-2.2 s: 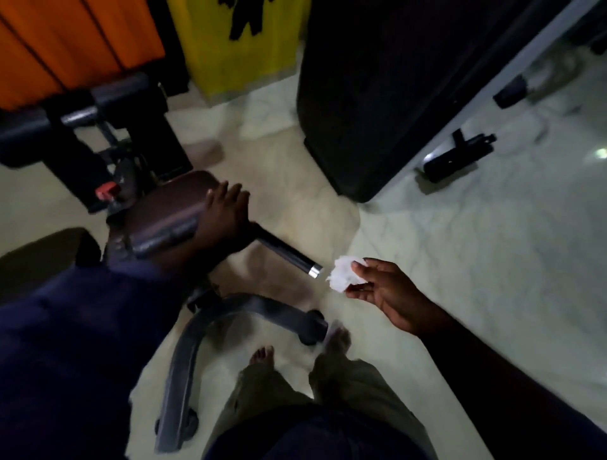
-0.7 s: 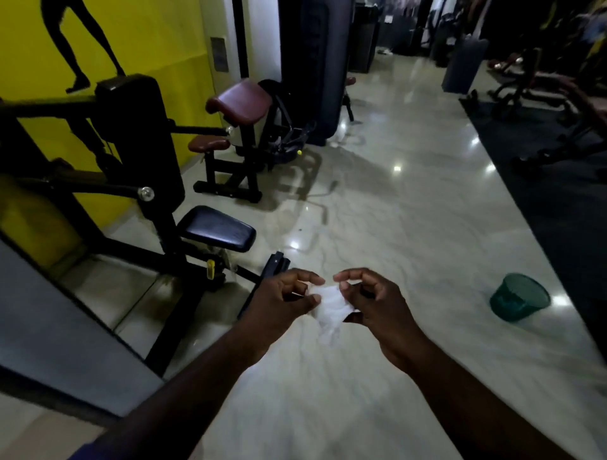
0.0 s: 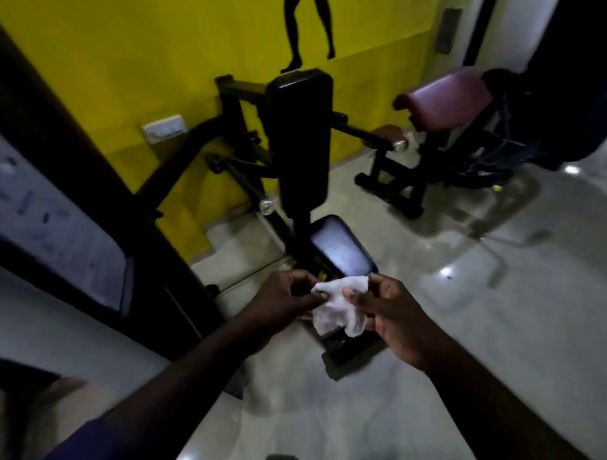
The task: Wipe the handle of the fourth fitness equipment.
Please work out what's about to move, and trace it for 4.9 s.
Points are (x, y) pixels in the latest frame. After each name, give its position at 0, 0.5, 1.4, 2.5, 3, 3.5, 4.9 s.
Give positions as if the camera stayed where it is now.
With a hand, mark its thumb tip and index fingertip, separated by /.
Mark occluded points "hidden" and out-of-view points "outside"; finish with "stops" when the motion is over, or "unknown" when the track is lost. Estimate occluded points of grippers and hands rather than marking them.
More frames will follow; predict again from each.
white wet wipe: (340, 305) (273, 223) (247, 148) (231, 172) (226, 160) (233, 179) (230, 171)
left hand: (323, 295)/(317, 296) (261, 219)/(257, 217) (222, 146)/(224, 148) (220, 153)/(226, 156) (221, 156)/(227, 159) stops
right hand: (341, 290)/(331, 286) (276, 207)/(266, 212) (245, 146)/(238, 143) (239, 176)/(228, 173) (220, 163)/(223, 171) (238, 173)/(232, 182) (235, 172)/(226, 168)

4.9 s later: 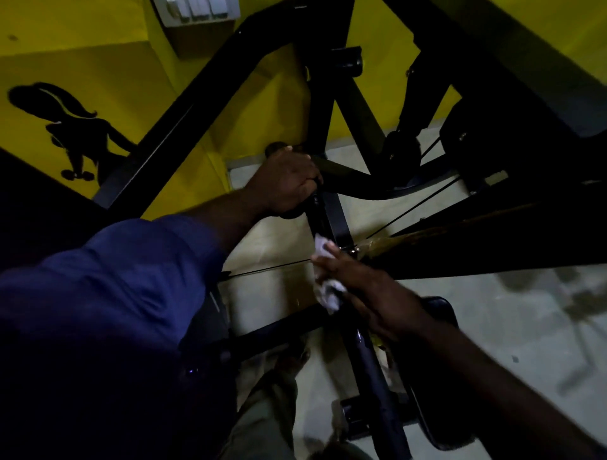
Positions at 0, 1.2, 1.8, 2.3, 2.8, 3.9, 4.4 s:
white wet wipe: (326, 275) (320, 255) (330, 252) (355, 326) (362, 409) (389, 452) (394, 437)
left hand: (311, 179)/(310, 181) (315, 192)/(318, 182) (322, 211)/(317, 188) (351, 267)/(345, 232) (342, 244)/(348, 221) (353, 299)/(343, 254) (343, 296)/(343, 253)
right hand: (337, 287)/(317, 258) (326, 256)/(317, 225) (339, 243)/(326, 255) (362, 334)/(351, 335) (382, 413)/(355, 374) outside/(385, 420) (406, 433)/(382, 441)

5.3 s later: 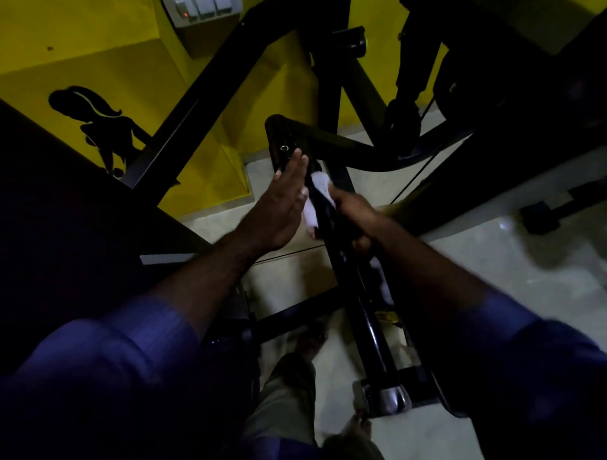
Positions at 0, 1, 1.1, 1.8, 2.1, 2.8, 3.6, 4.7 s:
white wet wipe: (317, 197) (386, 374) (382, 359) (389, 368) (390, 351) (396, 364) (379, 410) (382, 392)
left hand: (302, 193)/(303, 163) (388, 289)/(388, 274) (410, 291)/(404, 286) (414, 291)/(379, 288) (413, 287)/(378, 288) (397, 296)/(405, 282) (393, 292)/(403, 279) (403, 302)/(408, 275)
right hand: (335, 200)/(320, 221) (380, 381)/(368, 388) (377, 369)/(369, 371) (382, 372)/(369, 363) (340, 392)/(371, 333) (361, 375)/(363, 359) (401, 433)/(389, 397) (392, 419)/(407, 387)

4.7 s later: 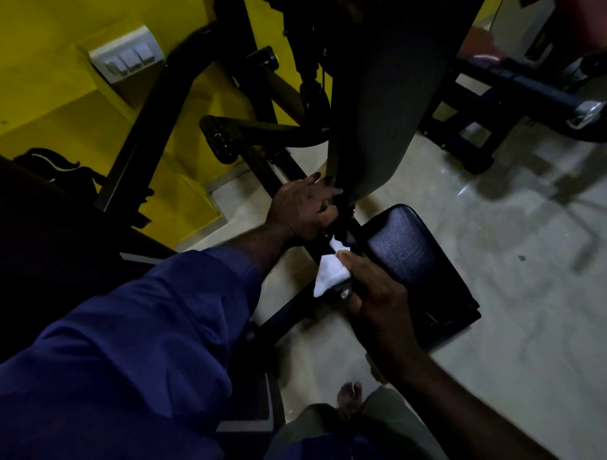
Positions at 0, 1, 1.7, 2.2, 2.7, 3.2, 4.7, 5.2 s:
white wet wipe: (331, 270) (331, 273) (328, 281) (326, 271) (332, 272) (327, 273) outside outside
left hand: (332, 208)/(335, 193) (333, 207)/(335, 200) (335, 206)/(336, 200) (336, 206)/(335, 200) (335, 206)/(334, 200) (333, 205)/(333, 199) outside/(599, 115) (559, 79)/(525, 80)
right hand: (346, 290)/(345, 256) (342, 284)/(339, 259) (317, 249)/(329, 277) (313, 255)/(319, 271) (317, 266)/(321, 271) (313, 268)/(319, 276) outside outside

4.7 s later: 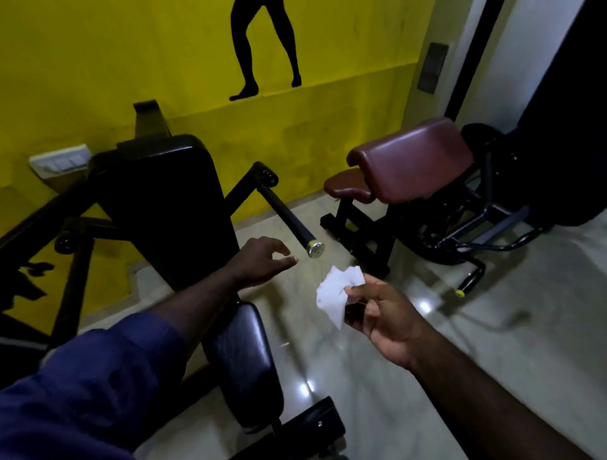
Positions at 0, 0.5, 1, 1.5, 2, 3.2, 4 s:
white wet wipe: (338, 293) (337, 220) (303, 176) (258, 183) (259, 183) (273, 194) (285, 214)
left hand: (297, 256)/(288, 253) (291, 224)/(279, 221) (290, 200)/(266, 202) (290, 199)/(266, 200) (291, 202)/(266, 207) (302, 210)/(275, 211) (299, 211)/(275, 205)
right hand: (347, 293)/(336, 277) (338, 221)/(332, 216) (298, 178)/(299, 171) (274, 181)/(263, 185) (277, 181)/(261, 187) (289, 201)/(273, 188) (288, 211)/(273, 213)

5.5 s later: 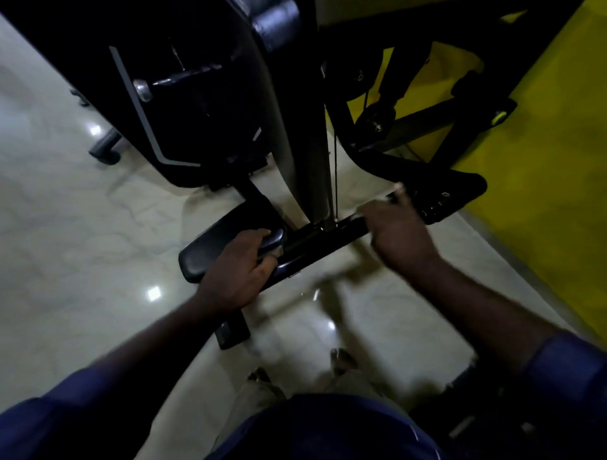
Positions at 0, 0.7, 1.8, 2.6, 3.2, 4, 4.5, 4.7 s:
white wet wipe: hidden (335, 232) (299, 276) (263, 269) (240, 271) (240, 278) (222, 294) (223, 271)
left hand: (274, 253)/(270, 234) (263, 253)/(267, 245) (270, 269)/(284, 255) (232, 247)/(241, 260) (214, 250)/(233, 249) (246, 240)/(268, 235) (226, 248)/(246, 248) (224, 245)/(243, 246)
right hand: (385, 230)/(363, 216) (337, 272)/(321, 237) (305, 279)/(318, 260) (262, 293)/(263, 261) (237, 290)/(248, 270) (210, 314)/(249, 280) (225, 297)/(236, 288) (203, 276)/(230, 265)

